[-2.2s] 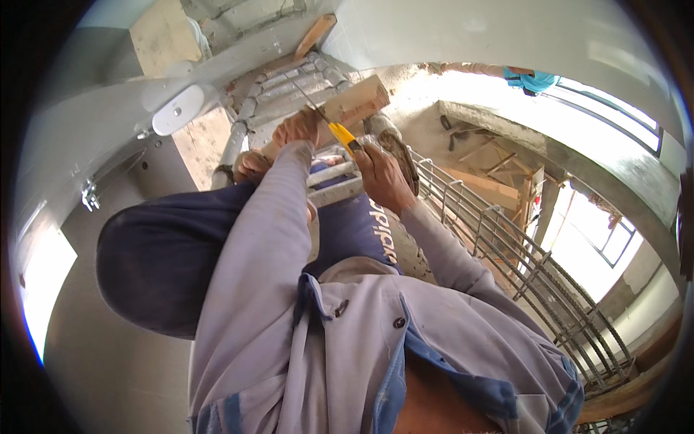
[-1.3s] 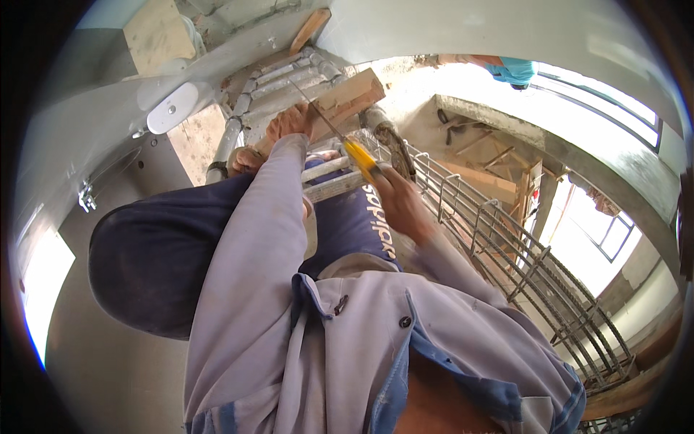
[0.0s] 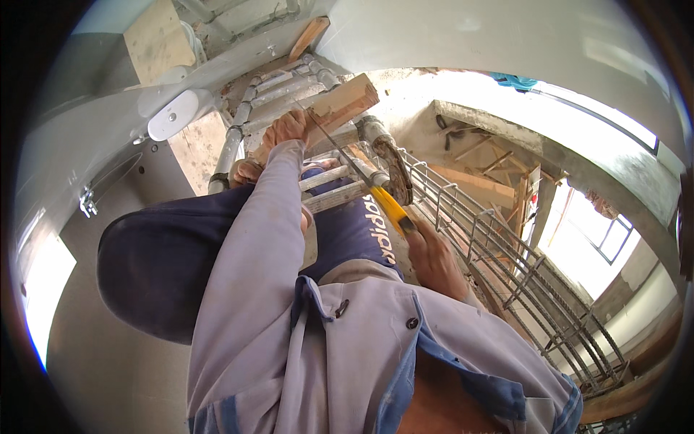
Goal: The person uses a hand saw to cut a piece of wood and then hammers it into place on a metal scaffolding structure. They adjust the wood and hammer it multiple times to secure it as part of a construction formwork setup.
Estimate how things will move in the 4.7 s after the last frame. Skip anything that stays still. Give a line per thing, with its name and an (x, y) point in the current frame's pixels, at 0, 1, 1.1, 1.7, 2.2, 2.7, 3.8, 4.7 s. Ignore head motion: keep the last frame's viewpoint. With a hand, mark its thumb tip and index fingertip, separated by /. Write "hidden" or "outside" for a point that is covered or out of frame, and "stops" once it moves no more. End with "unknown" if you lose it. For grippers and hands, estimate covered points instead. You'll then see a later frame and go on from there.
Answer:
yellow-handled hand saw: (370, 183) (332, 153) (335, 151) (349, 168) (364, 190) (368, 197) (446, 234) (324, 153)
thin plywood board: (321, 118) (322, 127) (322, 122) (320, 121) (323, 120) (321, 121) (264, 62) (294, 137)
left hand: (296, 109)/(290, 120) (300, 118)/(295, 123) (303, 117)/(295, 121) (299, 109)/(292, 120) (300, 109)/(293, 118) (298, 113)/(290, 121) (232, 85)/(221, 105) (289, 128)/(288, 162)
right hand: (407, 239)/(402, 224) (359, 181)/(357, 178) (365, 189)/(363, 183) (382, 215)/(376, 205) (395, 234)/(391, 221) (397, 239)/(392, 229) (435, 283)/(443, 258) (353, 198)/(350, 187)

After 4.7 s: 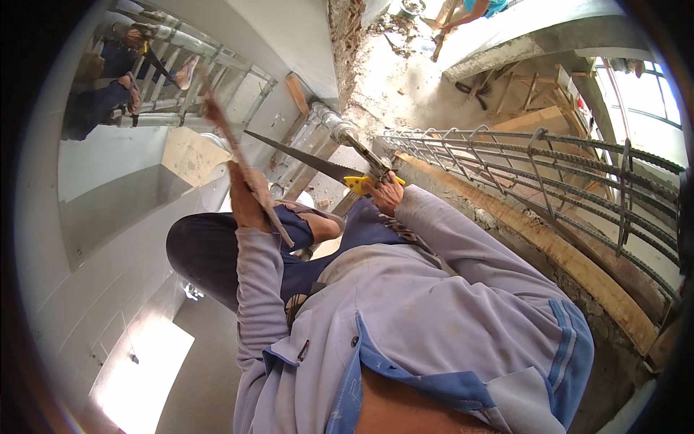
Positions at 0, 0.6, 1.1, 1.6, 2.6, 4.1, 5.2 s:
yellow-handled hand saw: (331, 170) (400, 198) stops
thin plywood board: (245, 168) (333, 164) (247, 172) (265, 207) (616, 336) hidden hidden
small reddish plywood offcut: hidden (362, 118) (341, 151) (332, 174) hidden hidden hidden
left hand: (237, 166)/(253, 182) (335, 162)/(308, 156) (214, 145)/(215, 138) (247, 187)/(242, 183) (588, 323)/(608, 329) unknown
right hand: (373, 193)/(365, 185) (388, 149)/(376, 121) (371, 161)/(351, 136) (327, 167)/(327, 157) (582, 354)/(631, 362) unknown

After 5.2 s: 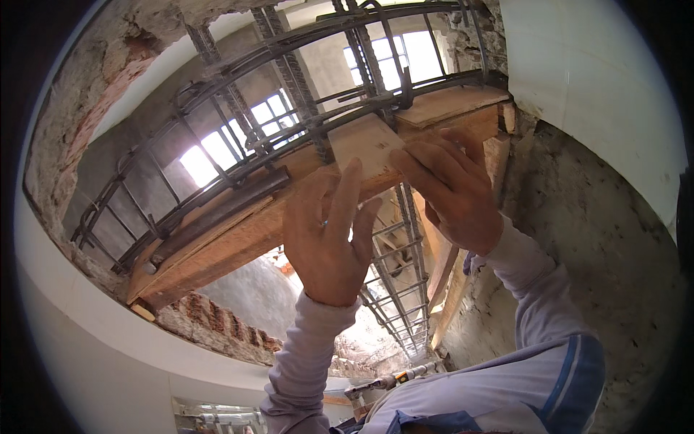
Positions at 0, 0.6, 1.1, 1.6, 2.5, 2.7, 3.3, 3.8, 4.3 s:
thin plywood board: (367, 148) (360, 151) (364, 146) (339, 150) (363, 139) (361, 150) stops
hatchet-style hammer: (219, 217) (219, 217) (219, 217) (219, 217) (188, 207) outside (476, 244) (456, 254) (428, 196)
left hand: (374, 200)/(359, 171) (346, 193)/(355, 172) (351, 181)/(358, 164) (357, 181)/(364, 161) (344, 192)/(339, 175) (356, 176)/(358, 157) (346, 176)/(357, 159) (338, 178)/(353, 156) (346, 176)/(355, 159)
right hand: (422, 181)/(399, 155) (419, 170)/(389, 159) (413, 168)/(396, 156) (406, 185)/(383, 158) (180, 225)/(185, 212) (224, 26)/outside (440, 248)/(445, 224) (417, 239)/(424, 227) (421, 219)/(431, 207)

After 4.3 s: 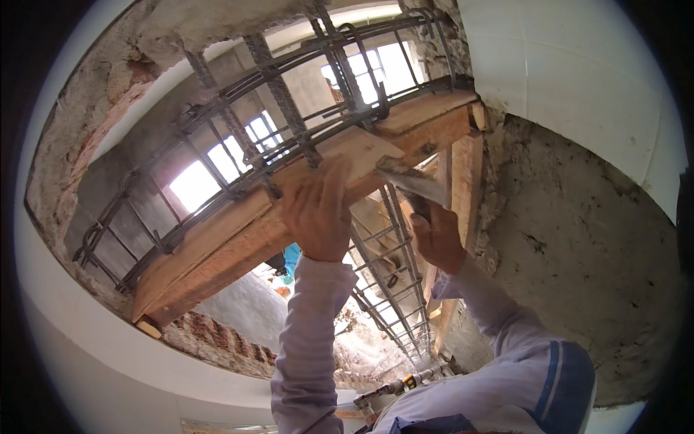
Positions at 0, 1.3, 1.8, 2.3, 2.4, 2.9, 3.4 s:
thin plywood board: (352, 155) (354, 154) (388, 170) (362, 364) (349, 374) (319, 406) outside
hatchet-style hammer: (415, 195) (456, 218) (453, 229) (401, 286) (389, 296) (324, 352) (342, 380)
left hand: (338, 181)/(345, 164) (351, 181)/(353, 156) (360, 192)/(358, 174) (357, 401)/(357, 394) (350, 412)/(329, 399) (308, 422)/(305, 418) outside
right hand: (411, 216)/(419, 205) (442, 239)/(437, 232) (443, 253)/(439, 244) (382, 324)/(371, 313) (365, 342)/(355, 328) (329, 376)/(325, 375) (350, 388)/(348, 379)

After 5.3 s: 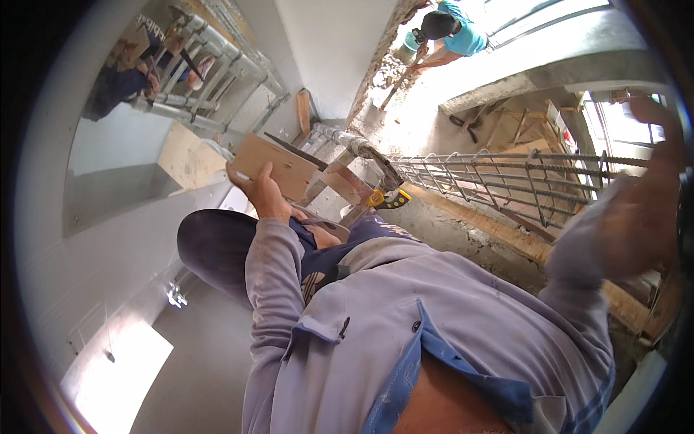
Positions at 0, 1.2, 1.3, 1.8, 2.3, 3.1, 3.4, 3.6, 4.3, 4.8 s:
yellow-handled hand saw: (323, 166) (323, 166) (323, 166) (346, 174) (345, 174) (366, 138) (352, 160) (351, 164) (338, 179) (336, 185)
thin plywood board: (273, 168) (337, 198) (340, 199) (322, 207) (327, 212) (355, 194) (317, 183) (318, 187) (314, 190) (322, 193)
left hand: (269, 166)/(236, 162) (329, 187)/(320, 185) (334, 188)/(327, 186) (317, 200)/(309, 197) (321, 202)/(319, 201) (349, 189)/(344, 182) (311, 180)/(295, 175) (309, 180)/(296, 171) (299, 175)/(292, 176) (297, 170)/(297, 177)
right hand: (487, 160)/(473, 118) (384, 210)/(363, 195) (385, 211)/(363, 195) (378, 209)/(365, 197) (382, 208)/(365, 191) (407, 191)/(396, 169) (391, 197)/(390, 186) (385, 200)/(389, 183) (371, 209)/(377, 202) (371, 213)/(376, 211)

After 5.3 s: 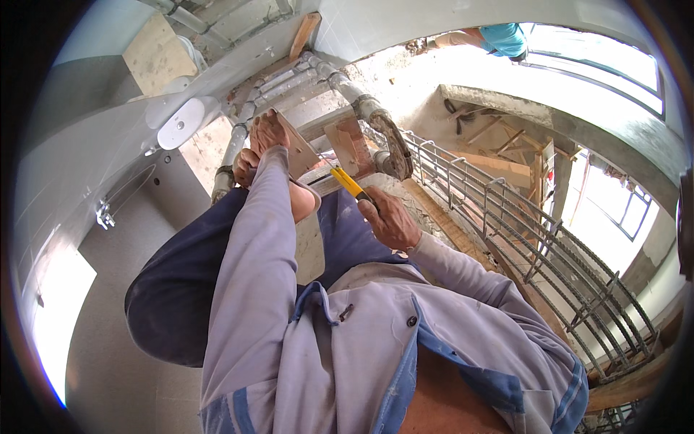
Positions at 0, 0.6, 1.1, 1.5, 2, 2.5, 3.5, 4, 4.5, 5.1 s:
yellow-handled hand saw: (329, 166) (325, 166) (328, 172) (329, 167) (335, 166) (326, 164) (342, 171) (334, 167) (324, 157) (303, 138)
right hand: (361, 206)/(364, 199) (355, 203)/(360, 197) (356, 205)/(361, 199) (355, 198)/(361, 194) (363, 201)/(367, 194) (356, 197)/(360, 192) (366, 201)/(372, 199) (358, 194)/(363, 191) (347, 182)/(351, 178) (330, 167)/(337, 163)

